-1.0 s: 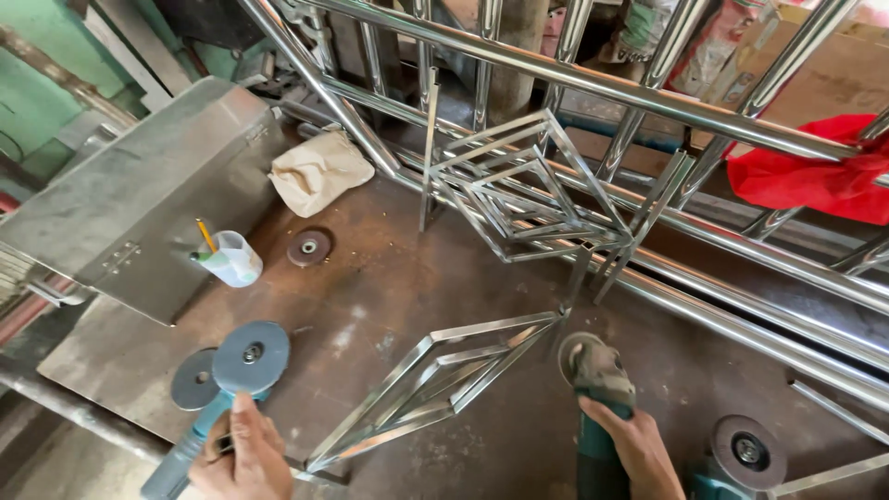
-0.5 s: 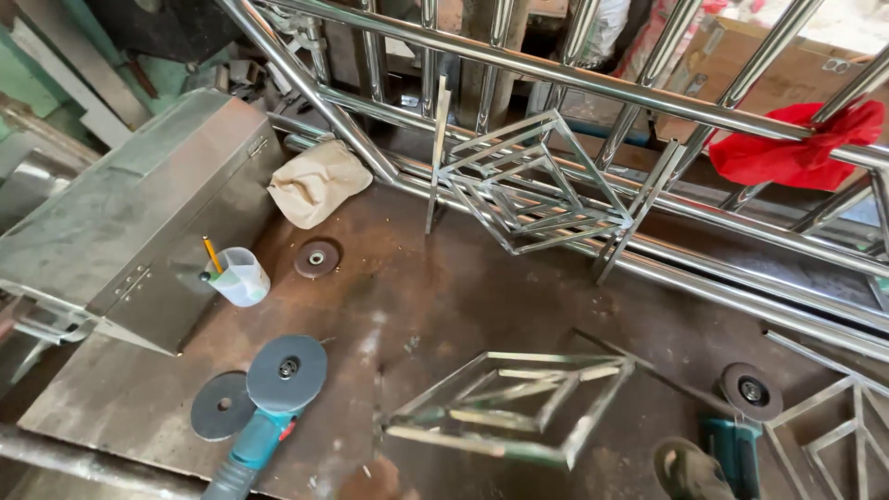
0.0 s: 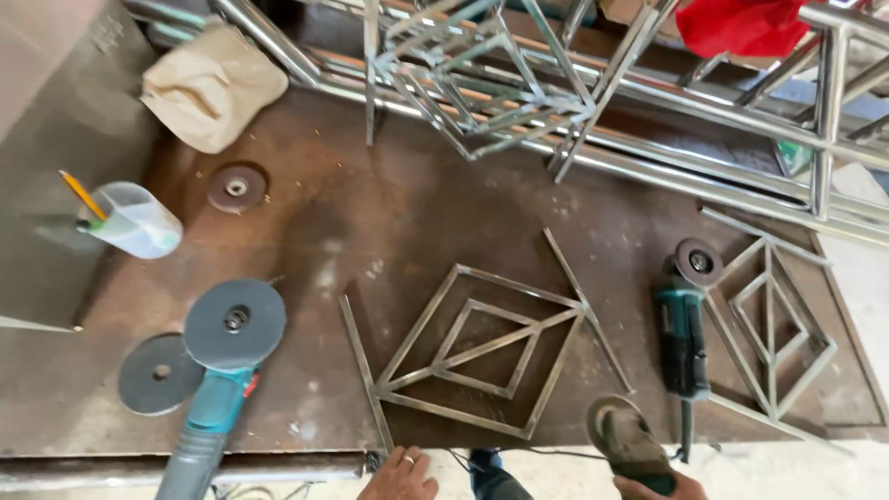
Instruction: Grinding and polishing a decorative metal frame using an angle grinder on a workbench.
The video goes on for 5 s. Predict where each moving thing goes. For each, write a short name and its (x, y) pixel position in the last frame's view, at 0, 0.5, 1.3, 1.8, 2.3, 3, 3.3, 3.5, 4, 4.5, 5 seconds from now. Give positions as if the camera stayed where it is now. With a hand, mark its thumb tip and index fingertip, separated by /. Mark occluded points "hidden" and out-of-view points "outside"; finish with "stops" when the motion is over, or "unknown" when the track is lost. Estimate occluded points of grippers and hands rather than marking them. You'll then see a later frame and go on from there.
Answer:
dark green angle grinder with gray metal head: (635, 451) (572, 434) (570, 437) (565, 448) (567, 444) (565, 449) (558, 410) (547, 405) (545, 403) (549, 407) (548, 411)
left hand: (430, 483)/(421, 477) (578, 460)/(581, 481) (571, 453)/(583, 499) (571, 458)/outside (565, 457)/outside (572, 461)/outside (560, 424)/(576, 463) (543, 413)/(562, 457) (537, 410)/(557, 456) (538, 413)/(559, 458) (542, 417)/(557, 469)
right hand: (619, 476)/(629, 468) (575, 469)/(590, 446) (575, 473)/(588, 448) (574, 477)/(592, 460) (565, 478)/(583, 459) (569, 484)/(589, 470) (561, 442)/(575, 427) (548, 431)/(561, 418) (541, 428)/(555, 421) (544, 430)/(556, 420) (550, 435)/(565, 432)

